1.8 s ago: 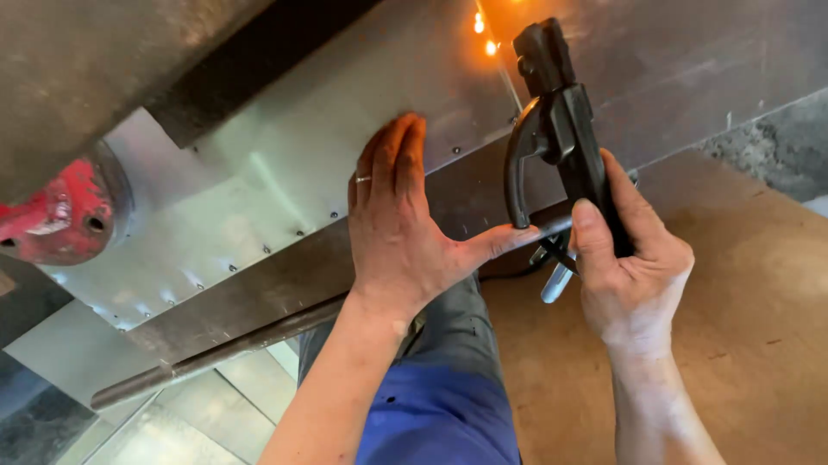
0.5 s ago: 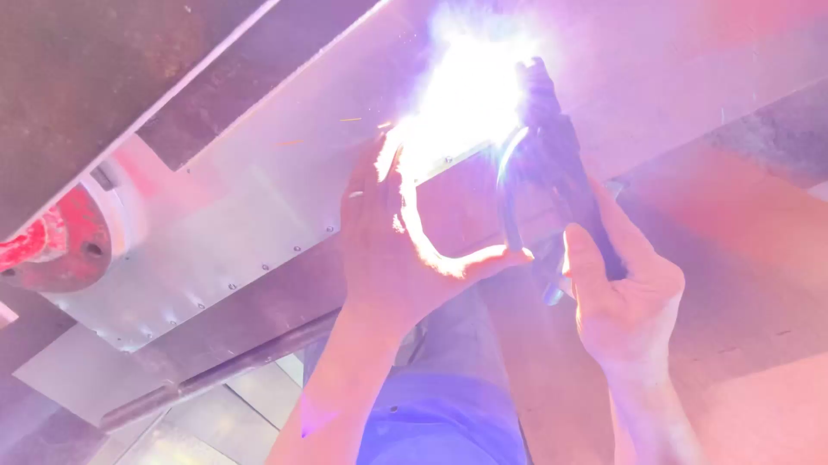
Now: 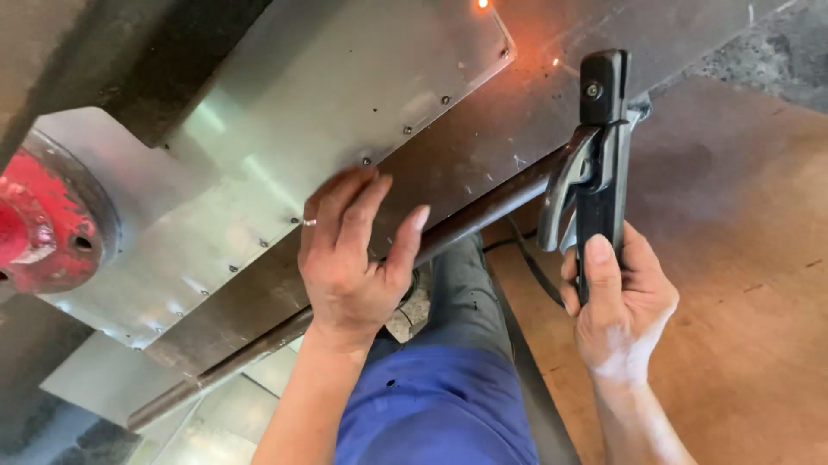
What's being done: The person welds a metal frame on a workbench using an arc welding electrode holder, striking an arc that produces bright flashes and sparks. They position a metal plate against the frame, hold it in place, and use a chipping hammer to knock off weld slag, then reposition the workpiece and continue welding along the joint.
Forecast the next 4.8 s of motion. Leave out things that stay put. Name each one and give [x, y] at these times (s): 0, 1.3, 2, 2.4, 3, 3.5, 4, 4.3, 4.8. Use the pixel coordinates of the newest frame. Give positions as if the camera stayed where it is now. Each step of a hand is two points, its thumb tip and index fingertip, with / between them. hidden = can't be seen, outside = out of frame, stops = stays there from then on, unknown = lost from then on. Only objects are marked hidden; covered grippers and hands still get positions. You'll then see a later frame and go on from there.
black electrode holder: [598, 174] [315, 421] [179, 462] [287, 374] [287, 358] hidden hidden hidden hidden
short rusty steel beam block: [45, 52] [45, 52] [45, 52] [120, 163] outside outside outside hidden hidden
red flanged pipe fitting: [45, 220] [45, 220] [45, 220] [45, 220] [45, 220] [21, 220] outside outside outside
left hand: [426, 210]/[384, 177] [196, 395]/[186, 371] outside outside unknown
right hand: [599, 242]/[588, 219] [290, 455]/[300, 439] outside [275, 377]/[269, 374] [305, 357]/[311, 346] outside outside unknown

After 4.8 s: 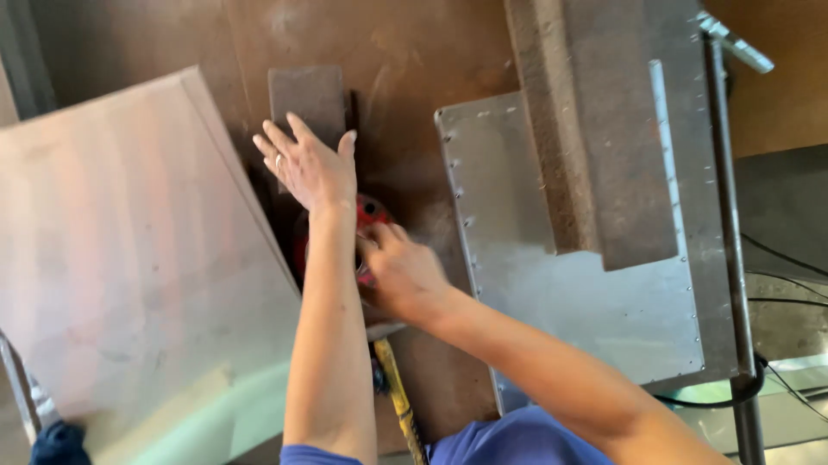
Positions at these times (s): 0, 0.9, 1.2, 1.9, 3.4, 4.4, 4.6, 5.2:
red flanged pipe fitting: [360, 243] [339, 248] stops
long rusty steel beam: [595, 123] [505, 137] [383, 113] [331, 10] [366, 63] hidden hidden hidden
tack-welded sheet metal panel: [563, 278] [563, 278] [563, 278] [563, 278] [575, 246] [703, 333] [776, 380] [691, 378]
left hand: [354, 136]/[293, 114] [501, 115]/[479, 141] [362, 89]/[354, 123] [371, 99]/[339, 81] [454, 253]/[445, 263] [539, 269]/[520, 304] [635, 304]/[595, 287] [495, 414]/[517, 393]
right hand: [367, 277]/[362, 237] [525, 133]/[525, 155] [392, 92]/[405, 118] [385, 111]/[398, 133] [667, 241]/[668, 242] [827, 344]/[768, 347] [806, 435]/[788, 415] [746, 411]/[697, 385]

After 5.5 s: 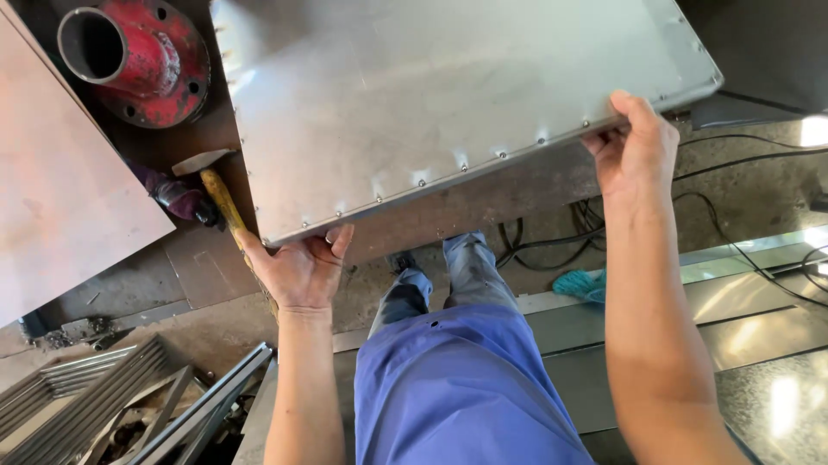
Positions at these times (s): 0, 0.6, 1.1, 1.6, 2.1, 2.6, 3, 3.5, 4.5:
tack-welded sheet metal panel: [446, 78] [519, 89] [489, 130] [437, 114] [437, 114] [443, 75] [439, 104] [417, 102] [419, 83]
left hand: [233, 230]/[298, 193] [459, 124]/[456, 114] [404, 107]/[410, 107] [361, 156]/[358, 157] [287, 201]/[270, 202] [363, 160]/[367, 179] [333, 175]/[334, 191] [329, 178]/[324, 195] [318, 172]/[326, 198]
right hand: [624, 96]/[621, 103] [523, 176]/[518, 167] [544, 186]/[520, 182] [466, 215]/[451, 205] [653, 143]/[666, 149] [591, 89]/[600, 91] [561, 151]/[568, 147] [545, 128]/[553, 127] [565, 105]/[554, 133]

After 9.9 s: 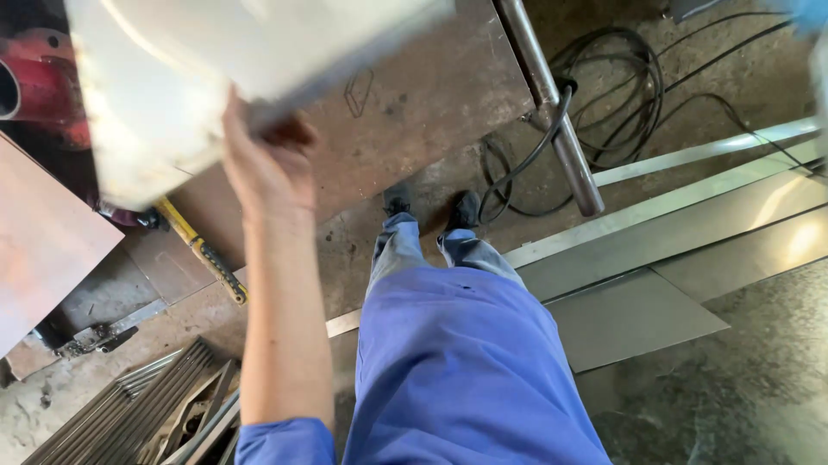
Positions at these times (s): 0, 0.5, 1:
tack-welded sheet metal panel: [207, 65] [75, 67] [317, 66]
teal broom with metal handle: hidden [336, 42] [667, 148]
left hand: [227, 88]/[265, 114] outside/[230, 3] [351, 111]/[375, 116]

